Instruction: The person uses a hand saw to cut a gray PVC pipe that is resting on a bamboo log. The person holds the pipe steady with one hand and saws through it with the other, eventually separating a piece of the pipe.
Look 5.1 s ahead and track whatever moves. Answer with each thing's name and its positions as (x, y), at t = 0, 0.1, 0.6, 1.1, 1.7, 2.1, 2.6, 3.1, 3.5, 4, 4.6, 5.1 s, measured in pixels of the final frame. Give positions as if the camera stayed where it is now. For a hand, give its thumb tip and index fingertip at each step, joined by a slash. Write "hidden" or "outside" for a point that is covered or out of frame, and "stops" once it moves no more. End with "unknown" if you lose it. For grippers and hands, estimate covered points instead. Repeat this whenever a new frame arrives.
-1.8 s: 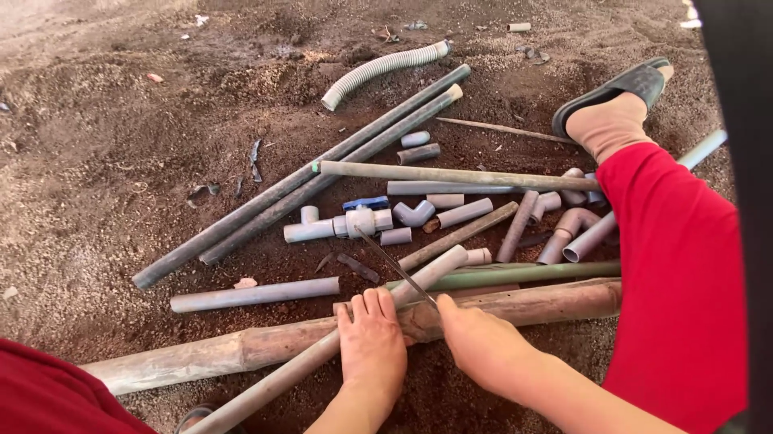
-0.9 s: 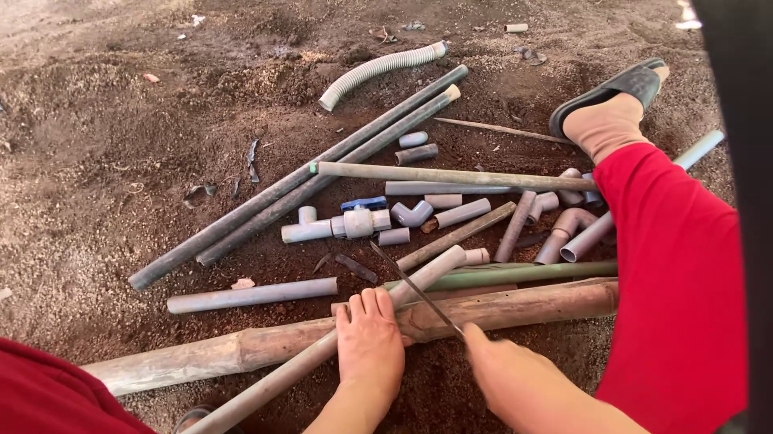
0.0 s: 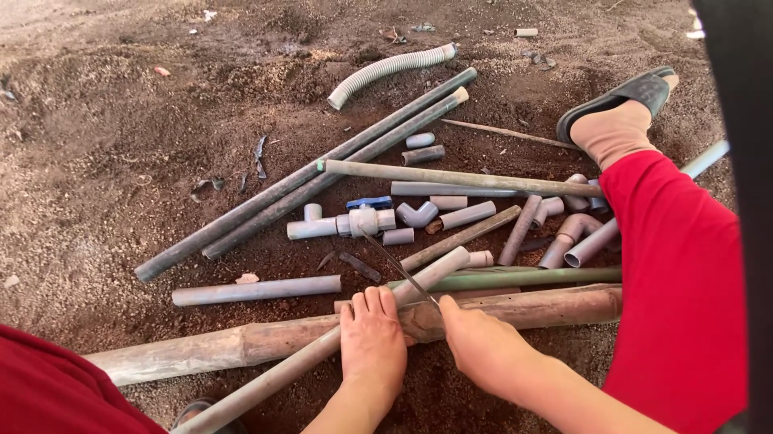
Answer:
thin-bladed hand saw: (418, 287) (422, 289) (412, 279) (416, 286) (413, 282) (440, 313) (453, 327) (422, 295) (439, 313) (439, 312) (406, 277) (406, 276)
right hand: (457, 334)/(459, 329) (459, 335)/(461, 332) (453, 328)/(453, 320) (457, 333)/(457, 323) (458, 334)/(455, 323) (484, 368)/(488, 355) (514, 391)/(500, 360) (468, 347)/(466, 336) (485, 369)/(485, 357) (481, 365)/(484, 355) (454, 330)/(449, 317) (454, 330)/(449, 317)

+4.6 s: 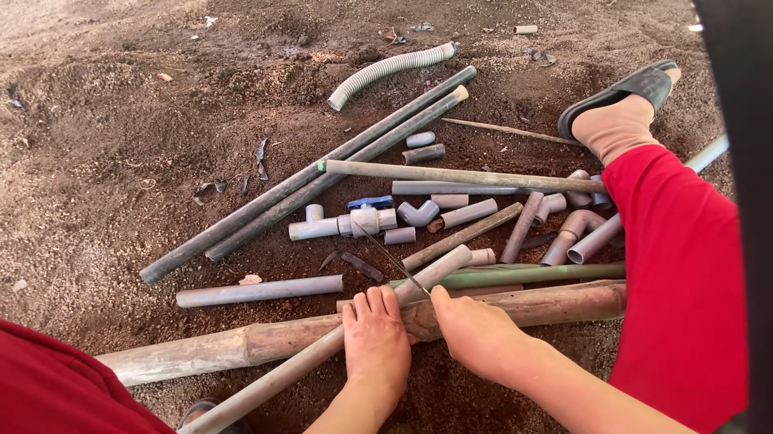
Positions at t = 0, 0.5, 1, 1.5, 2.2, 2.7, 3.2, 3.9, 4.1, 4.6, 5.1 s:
thin-bladed hand saw: (411, 277) (410, 277) (411, 277) (464, 329) (442, 309) (431, 300) (423, 295) (417, 285) (431, 297) (413, 280) (418, 284)
left hand: (395, 326)/(378, 292) (393, 324)/(379, 292) (395, 324)/(379, 292) (395, 332)/(377, 294) (409, 334)/(377, 292) (387, 323)/(375, 293) (408, 334)/(377, 291) (400, 329)/(376, 294) stops
right hand: (459, 330)/(454, 318) (459, 330)/(454, 318) (460, 332)/(455, 318) (518, 397)/(514, 376) (499, 369)/(490, 352) (467, 348)/(474, 342) (476, 350)/(467, 339) (455, 330)/(460, 328) (464, 345)/(467, 335) (447, 326)/(451, 325) (456, 331)/(458, 325)

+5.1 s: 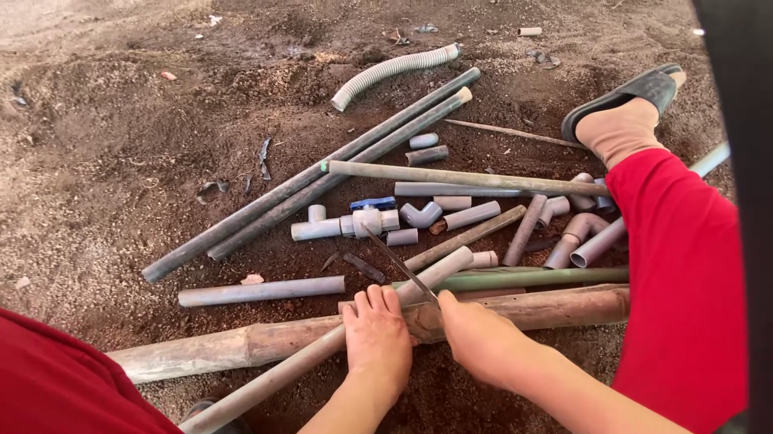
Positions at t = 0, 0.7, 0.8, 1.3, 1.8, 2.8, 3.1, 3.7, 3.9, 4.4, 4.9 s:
thin-bladed hand saw: (419, 283) (423, 284) (432, 295) (428, 288) (420, 282) (431, 298) (431, 301) (438, 307) (439, 307) (444, 321) (449, 316)
right hand: (457, 331)/(458, 325) (453, 332)/(459, 328) (462, 341)/(470, 338) (458, 335)/(468, 330) (461, 329)/(463, 323) (472, 349)/(470, 335) (480, 357)/(476, 345) (491, 366)/(476, 339) (493, 367)/(483, 348) (511, 393)/(491, 360) (502, 378)/(495, 356)

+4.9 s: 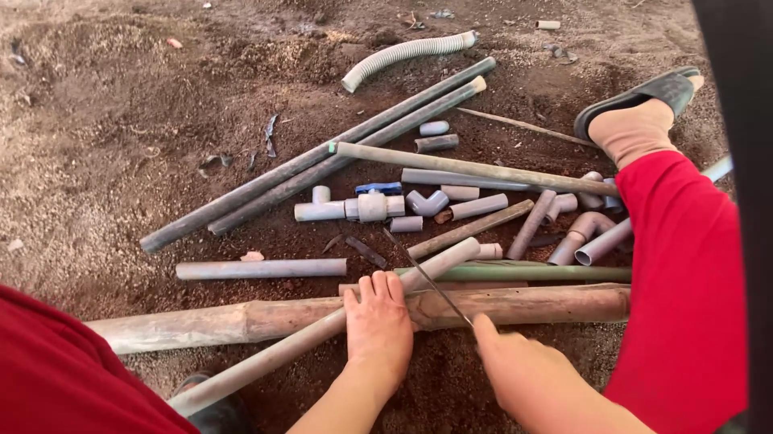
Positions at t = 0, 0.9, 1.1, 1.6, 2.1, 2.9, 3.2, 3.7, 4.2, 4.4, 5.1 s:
thin-bladed hand saw: (452, 304) (421, 268) (431, 279) (420, 269) (434, 287) (425, 274) (469, 313) (424, 271) (428, 273) (428, 275) (436, 289)
right hand: (502, 368)/(496, 346) (459, 319)/(459, 312) (472, 331)/(470, 322) (461, 321)/(458, 310) (472, 338)/(473, 329) (469, 328)/(464, 317) (509, 370)/(518, 360) (456, 318)/(460, 316) (464, 321)/(466, 318) (464, 324)/(464, 321) (469, 339)/(468, 324)

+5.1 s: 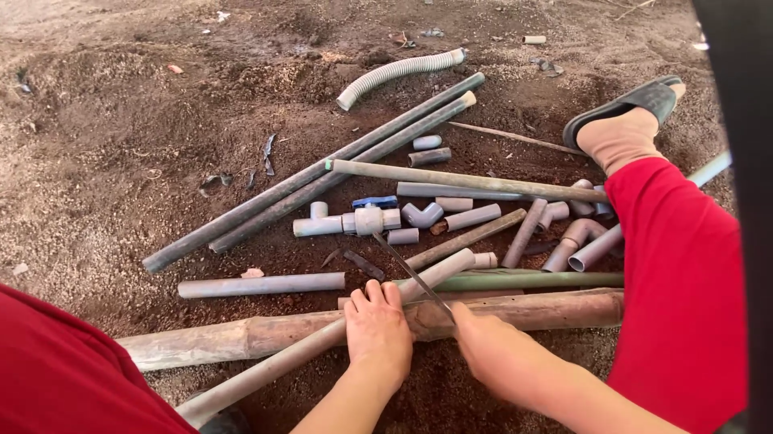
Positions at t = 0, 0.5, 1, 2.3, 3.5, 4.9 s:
thin-bladed hand saw: (434, 295) (417, 277) (438, 296) (423, 282) (429, 284) (458, 324)
right hand: (467, 345)/(466, 329) (447, 322)/(453, 321) (466, 342)/(475, 341) (462, 336)/(457, 326) (458, 330)/(461, 330) (492, 384)/(501, 374)

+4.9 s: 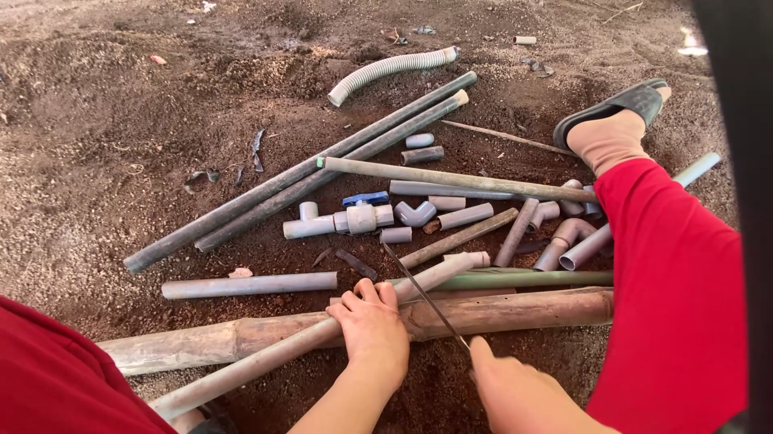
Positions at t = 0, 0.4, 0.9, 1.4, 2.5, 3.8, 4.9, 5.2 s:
thin-bladed hand saw: (448, 325) (419, 291) (413, 281) (429, 303) (472, 242) (424, 309) (425, 320) (404, 291)
long gray PVC pipe: (312, 336) (310, 339) (310, 339) (306, 337) (284, 325) (293, 348) (305, 342) (302, 342)
left hand: (382, 319)/(372, 296) (383, 319)/(372, 294) (385, 324)/(372, 299) (390, 329)/(374, 297) (382, 301)/(378, 284) (392, 300)/(384, 296) (401, 348)/(370, 296) (399, 350)/(370, 293)
right hand: (482, 385)/(490, 375) (448, 339)/(448, 332) (438, 327)/(443, 332) (459, 354)/(461, 353) (479, 286)/(471, 284) (453, 371)/(459, 357) (463, 381)/(463, 353) (436, 346)/(437, 330)

